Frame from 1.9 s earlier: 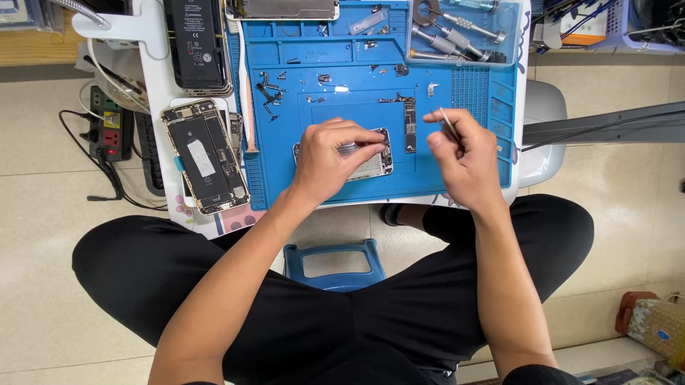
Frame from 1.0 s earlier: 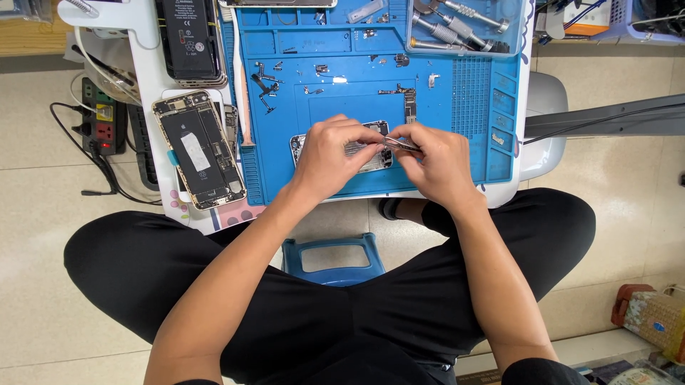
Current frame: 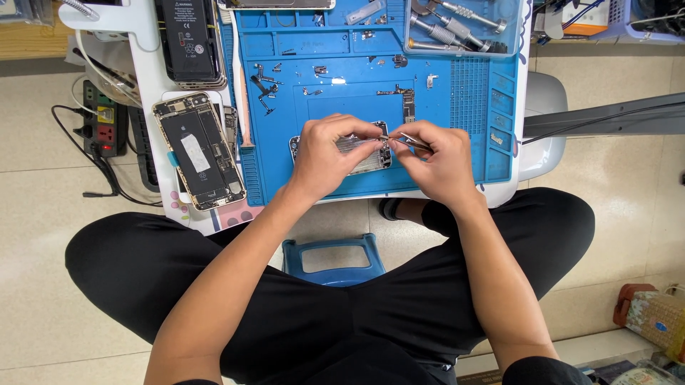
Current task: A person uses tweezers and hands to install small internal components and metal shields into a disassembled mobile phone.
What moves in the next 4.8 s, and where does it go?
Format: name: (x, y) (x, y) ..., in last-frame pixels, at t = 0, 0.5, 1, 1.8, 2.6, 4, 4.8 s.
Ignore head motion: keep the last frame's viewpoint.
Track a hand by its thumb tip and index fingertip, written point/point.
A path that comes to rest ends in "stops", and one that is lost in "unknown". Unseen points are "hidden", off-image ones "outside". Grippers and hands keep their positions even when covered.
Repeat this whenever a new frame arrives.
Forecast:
curved metal tweezers: (414, 141) (419, 143) (425, 142) (408, 153) (406, 148) (418, 144) (462, 122)
left hand: (376, 141)/(383, 133) (378, 141)/(384, 135) (380, 138)/(388, 138) (382, 146)/(391, 144) (386, 150)/(397, 139) (372, 143)/(378, 139) (358, 150)/(356, 153)
right hand: (397, 143)/(392, 138) (401, 142)/(393, 138) (396, 145)/(394, 141) (388, 144)/(381, 140) (392, 139)/(392, 138) (404, 144)/(407, 139) (459, 134)/(464, 127)

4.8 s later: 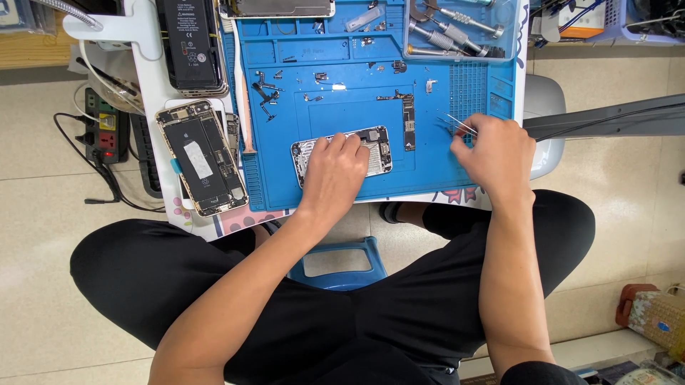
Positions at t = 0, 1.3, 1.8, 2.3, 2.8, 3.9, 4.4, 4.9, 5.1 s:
curved metal tweezers: (462, 126) (398, 129) (397, 128) (412, 126) (415, 149) (422, 133) (392, 134) (393, 135) (405, 135)
left hand: (359, 154)/(357, 158) (365, 149)/(369, 145) (370, 137)/(366, 144) (372, 135)/(367, 142) (378, 137)/(369, 140) (376, 141)/(374, 129) (376, 140)/(372, 129) (364, 139)/(365, 135) (359, 141)/(363, 136)
right hand: (460, 138)/(464, 131) (391, 134)/(383, 129) (390, 135)/(383, 129) (417, 124)/(409, 127) (408, 149)/(409, 147) (410, 140)/(411, 133) (387, 141)/(394, 135) (390, 140)/(393, 134) (394, 143)/(398, 135)

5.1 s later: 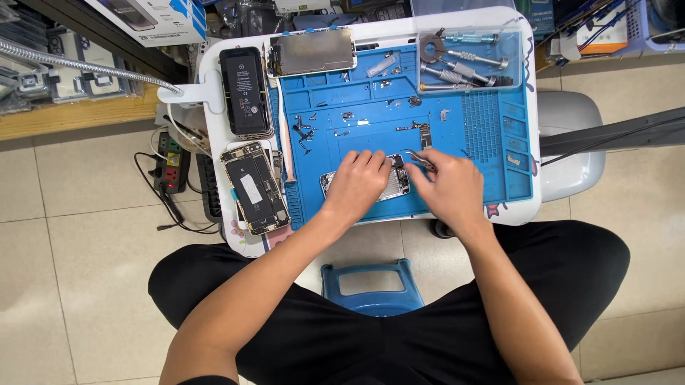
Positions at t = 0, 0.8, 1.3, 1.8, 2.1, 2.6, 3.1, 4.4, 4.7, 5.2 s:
curved metal tweezers: (422, 160) (411, 161) (402, 146) (340, 101) (331, 101) (349, 103) (417, 148) (431, 153) stops
small black speaker module: (394, 161) (330, 170) (322, 175) stops
left hand: (383, 167)/(386, 163) (320, 182)/(322, 181) (382, 186)/(377, 178) (375, 174)/(372, 176) (372, 172)/(372, 177) (369, 161)/(369, 156) (397, 147)/(404, 133) (391, 141)/(397, 134) stops
right hand: (412, 168)/(415, 160) (407, 170)/(408, 160) (408, 153)/(401, 144) (342, 103)/(341, 101) (334, 102)/(333, 101) (354, 104)/(349, 104) (420, 152)/(406, 150) (423, 151)/(418, 142) (421, 149)/(416, 145) (420, 149)/(415, 147)

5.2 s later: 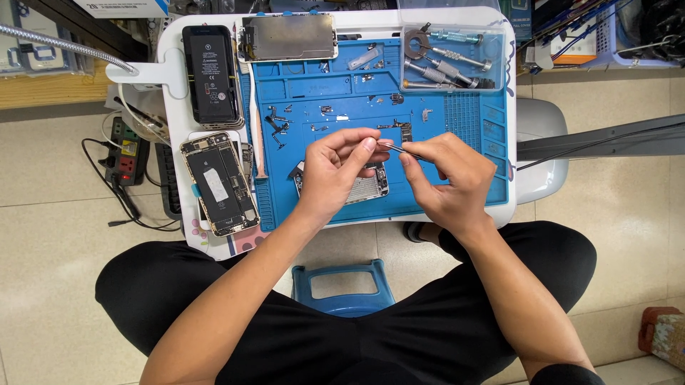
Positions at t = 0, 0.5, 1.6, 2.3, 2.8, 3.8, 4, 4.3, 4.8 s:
silver phone back housing: (346, 183) (346, 183) (357, 190) (370, 201) (367, 204) stops
left hand: (374, 141)/(380, 133) (372, 139)/(378, 130) (364, 152)/(374, 137) (370, 158)/(380, 138) (366, 162)/(375, 144) stops
right hand: (403, 149)/(398, 145) (412, 144)/(406, 142) (416, 142)/(408, 140) (411, 148)/(405, 147) (404, 157)/(399, 163) (400, 158)/(399, 161) (401, 158)/(398, 161) (404, 157)/(403, 156) (398, 158)/(399, 155)

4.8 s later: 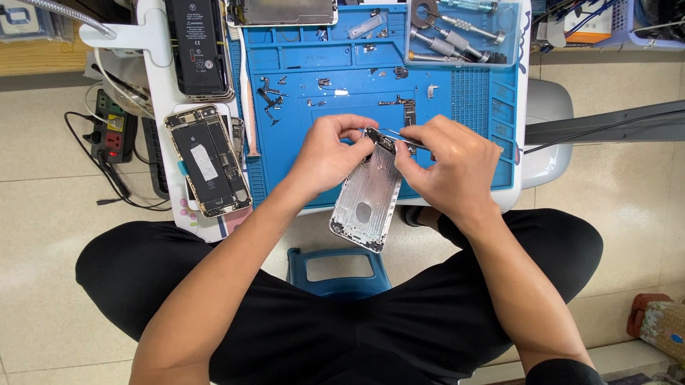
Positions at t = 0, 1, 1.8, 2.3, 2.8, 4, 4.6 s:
silver phone back housing: (366, 191) (366, 190) (365, 190) (365, 190) (361, 185) (325, 93) (364, 90)
curved metal tweezers: (406, 139) (404, 140) (404, 141) (406, 141) (414, 128) (384, 131) (425, 115)
left hand: (365, 144)/(375, 126) (370, 149)/(381, 131) (368, 149)/(381, 133) (368, 147)/(380, 132) (363, 142)/(377, 130) (343, 125)/(347, 151) (357, 122)/(349, 156)
right hand: (401, 138)/(403, 134) (401, 136)/(401, 135) (400, 138)/(400, 136) (400, 138)/(401, 136) (397, 140)/(399, 146) (372, 135)/(366, 148) (439, 122)/(420, 123)

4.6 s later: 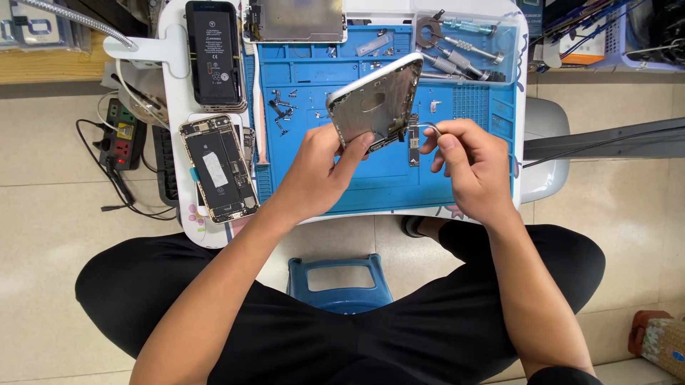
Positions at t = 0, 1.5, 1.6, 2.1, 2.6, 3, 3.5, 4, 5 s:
silver phone back housing: (375, 104) (387, 136) (387, 136) (391, 141) (392, 142) (391, 139) (392, 143) stops
curved metal tweezers: (430, 128) (399, 155) stops
left hand: (367, 133)/(358, 165) (363, 142)/(353, 165) (362, 142)/(355, 163) (365, 143)/(369, 162) (365, 146)/(381, 157) (365, 143)/(368, 161) (363, 148)/(384, 150) (364, 146)/(385, 148) (365, 151)/(390, 149)
right hand: (444, 134)/(425, 136) (396, 159)/(398, 159) stops

